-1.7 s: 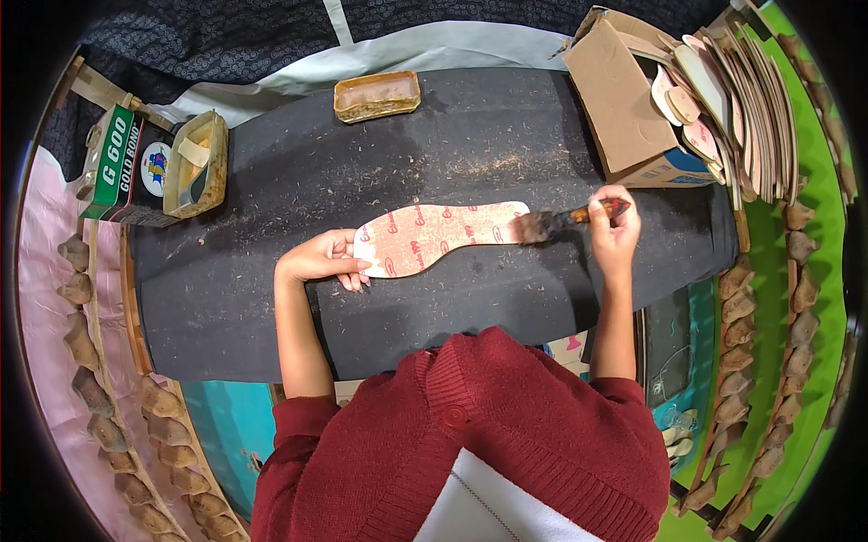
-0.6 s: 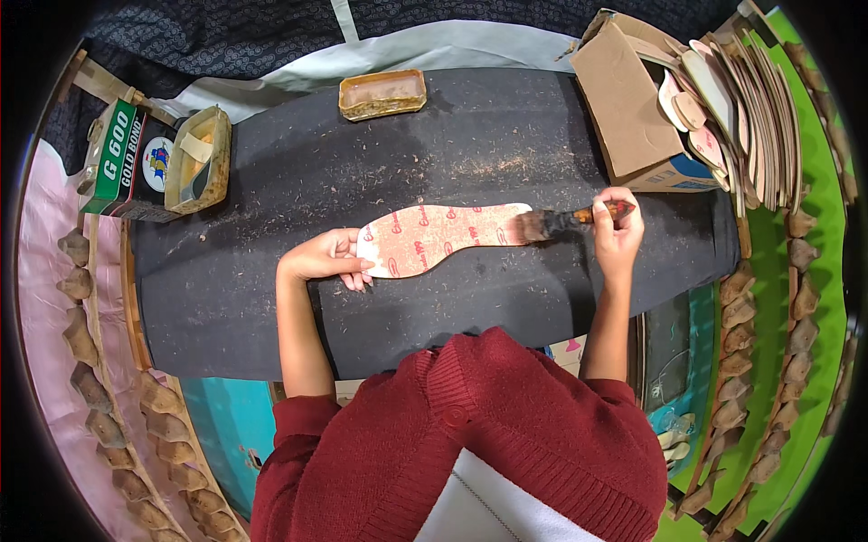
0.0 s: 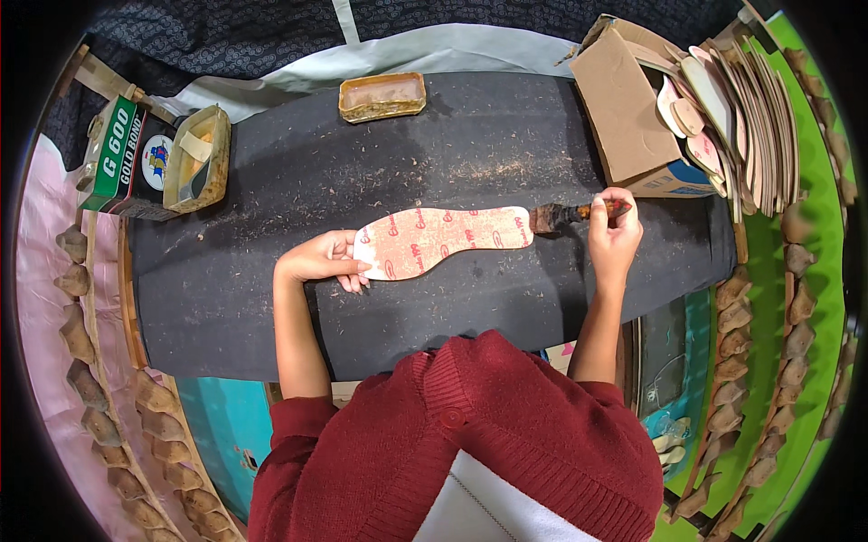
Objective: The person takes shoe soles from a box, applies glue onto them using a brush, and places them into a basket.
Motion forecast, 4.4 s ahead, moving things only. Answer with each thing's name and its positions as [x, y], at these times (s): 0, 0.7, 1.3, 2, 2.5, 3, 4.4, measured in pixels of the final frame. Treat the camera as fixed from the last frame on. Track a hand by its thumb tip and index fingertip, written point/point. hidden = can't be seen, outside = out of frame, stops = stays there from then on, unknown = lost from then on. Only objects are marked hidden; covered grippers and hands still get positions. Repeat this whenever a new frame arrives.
glue brush with wooden handle: [572, 213] [561, 206] [546, 207] [548, 208] [552, 208] [580, 205] [558, 199]
right hand: [599, 199]/[603, 196] [593, 191]/[595, 192] [579, 192]/[582, 191] [580, 194]/[583, 192] [585, 195]/[589, 193] [610, 199]/[612, 196] [588, 182]/[590, 183]

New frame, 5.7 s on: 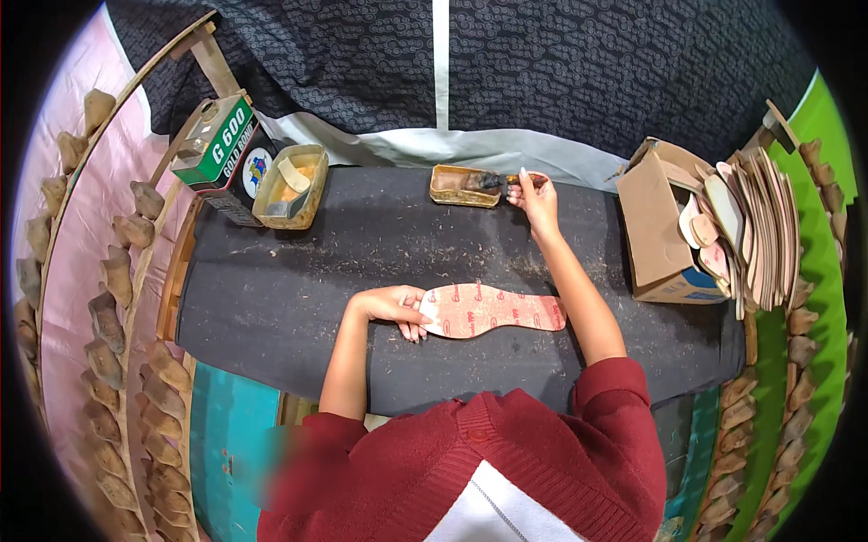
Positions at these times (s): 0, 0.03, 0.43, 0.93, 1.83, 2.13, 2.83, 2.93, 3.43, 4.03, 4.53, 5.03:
pink shoe sole with red print: [491, 309] [491, 308] [490, 295] [462, 279] [446, 277] [442, 278] [260, 475] [259, 504] [324, 541] [346, 536] hidden hidden
left hand: [426, 321]/[434, 316] [426, 321]/[434, 317] [426, 295]/[437, 291] [399, 245]/[405, 258] [384, 231]/[394, 242] [378, 231]/[386, 242] [218, 435]/[227, 430] [222, 475]/[229, 469] [292, 536]/[296, 533] [296, 497]/[299, 498] [341, 393]/[336, 392] [604, 305]/[597, 301]
right hand: [524, 169]/[523, 173] [522, 170]/[521, 174] [532, 186]/[528, 188] [488, 213]/[482, 225] [406, 221]/[415, 229] [404, 219]/[414, 227] [224, 398]/[232, 401] [219, 430]/[227, 430] [286, 505]/[297, 507] [314, 464]/[322, 464] [413, 388]/[411, 387] [679, 315]/[674, 311]

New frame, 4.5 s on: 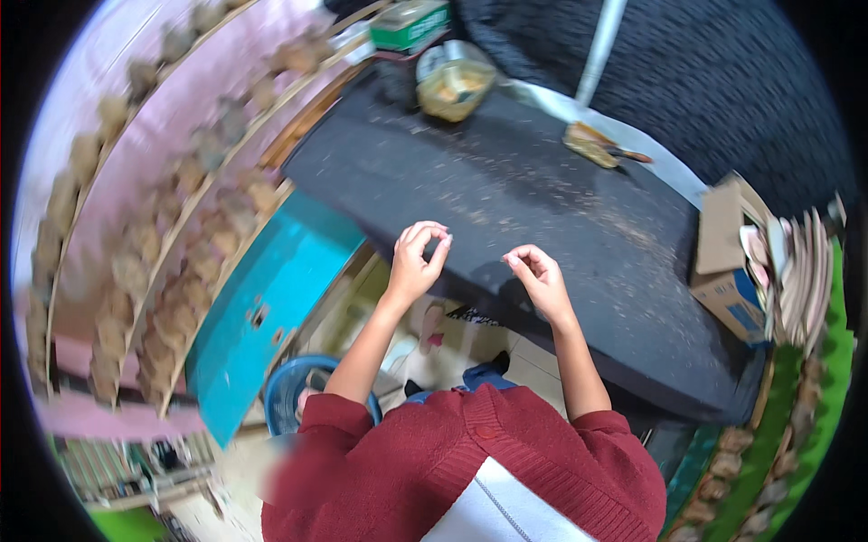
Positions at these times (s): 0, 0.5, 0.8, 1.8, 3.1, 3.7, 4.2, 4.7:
glue brush with wooden handle: [613, 149] [613, 149] [613, 149] [613, 149] [613, 149] [592, 124] [604, 128] [628, 138]
pink shoe sole with red print: hidden hidden [826, 299] [823, 258] [559, 223] stops
left hand: [446, 242]/[442, 240] [672, 263]/[668, 256] [738, 299]/[736, 293] [749, 203]/[755, 211] [509, 231]/[517, 164] [508, 226]/[509, 161] [503, 201]/[502, 159] [502, 196]/[509, 171]
right hand: [511, 260]/[508, 261] [723, 303]/[719, 299] [802, 360]/[806, 363] [804, 330]/[821, 334] [650, 166]/[650, 168] [596, 106]/[599, 105] [618, 118]/[617, 117] [647, 133]/[646, 129]

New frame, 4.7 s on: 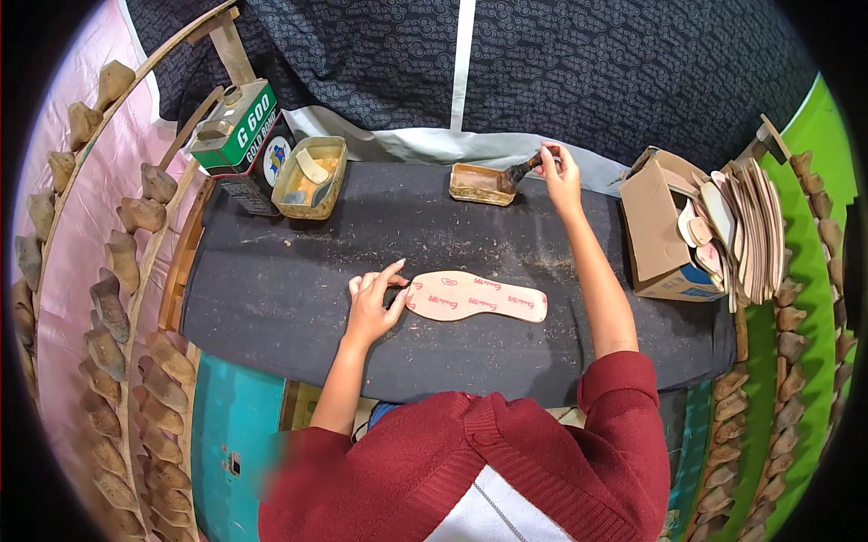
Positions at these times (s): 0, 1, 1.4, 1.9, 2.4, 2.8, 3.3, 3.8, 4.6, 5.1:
glue brush with wooden handle: [525, 167] [531, 205] [484, 268] [480, 273] [523, 283] [492, 275] [540, 285] [470, 279] [497, 284] [465, 277]
left hand: [405, 293]/[402, 264] [423, 318]/[406, 291] [401, 302]/[402, 289] [426, 325]/[411, 275] stops
right hand: [545, 151]/[543, 145] [572, 208]/[564, 207] [528, 259]/[519, 251] [522, 268]/[517, 259] [567, 281]/[561, 272] [533, 270]/[529, 262] [580, 280]/[577, 274] [503, 279]/[504, 269] [538, 274]/[536, 268] [493, 271]/[495, 262]

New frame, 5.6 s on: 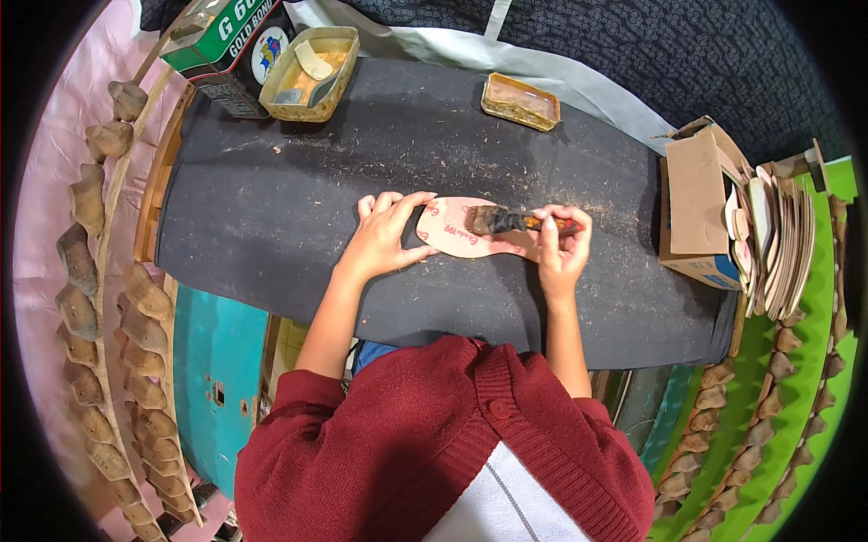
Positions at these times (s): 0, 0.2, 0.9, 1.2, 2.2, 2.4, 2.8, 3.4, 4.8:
glue brush with wooden handle: [518, 221] [554, 237] [492, 226] [536, 243] [563, 247] [573, 219] [571, 105] [576, 119] [494, 240]
left hand: [431, 253]/[430, 198] [431, 254]/[429, 198] [425, 254]/[430, 199] [425, 252]/[429, 199] [426, 254]/[429, 199] [425, 253]/[428, 200] [429, 252]/[430, 200] [427, 255]/[429, 202] [413, 221]/[422, 194]
right hand: [548, 221]/[559, 212] [586, 235]/[596, 231] [514, 228]/[526, 220] [561, 239]/[572, 235] [587, 239]/[596, 235] [607, 203]/[615, 198] [603, 107]/[609, 105] [616, 131]/[617, 127] [516, 251]/[532, 240]

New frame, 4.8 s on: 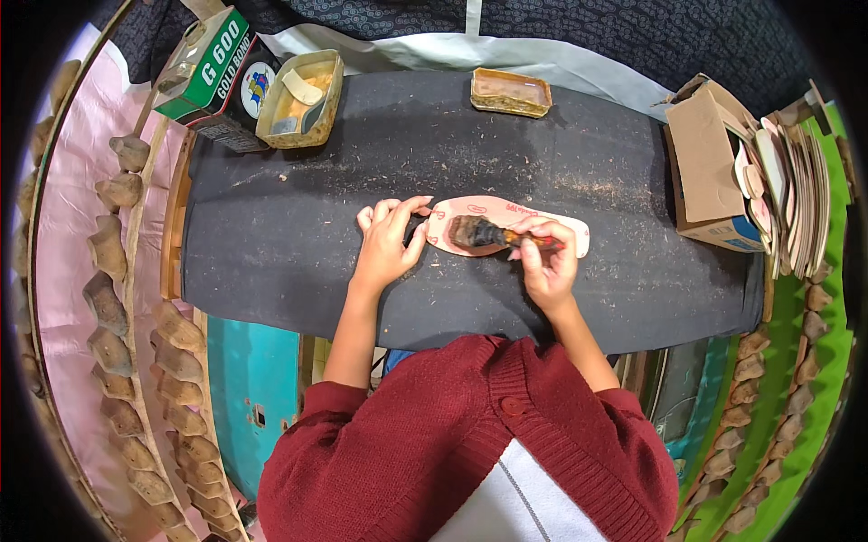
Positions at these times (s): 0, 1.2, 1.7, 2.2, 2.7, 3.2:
glue brush with wooden handle: [499, 236] [515, 243] [549, 246] [525, 256] [505, 252] [588, 244]
right hand: [523, 243]/[537, 230] [531, 247]/[542, 237] [569, 240]/[575, 235] [546, 252]/[552, 246] [523, 250]/[531, 244] [608, 235]/[614, 235]

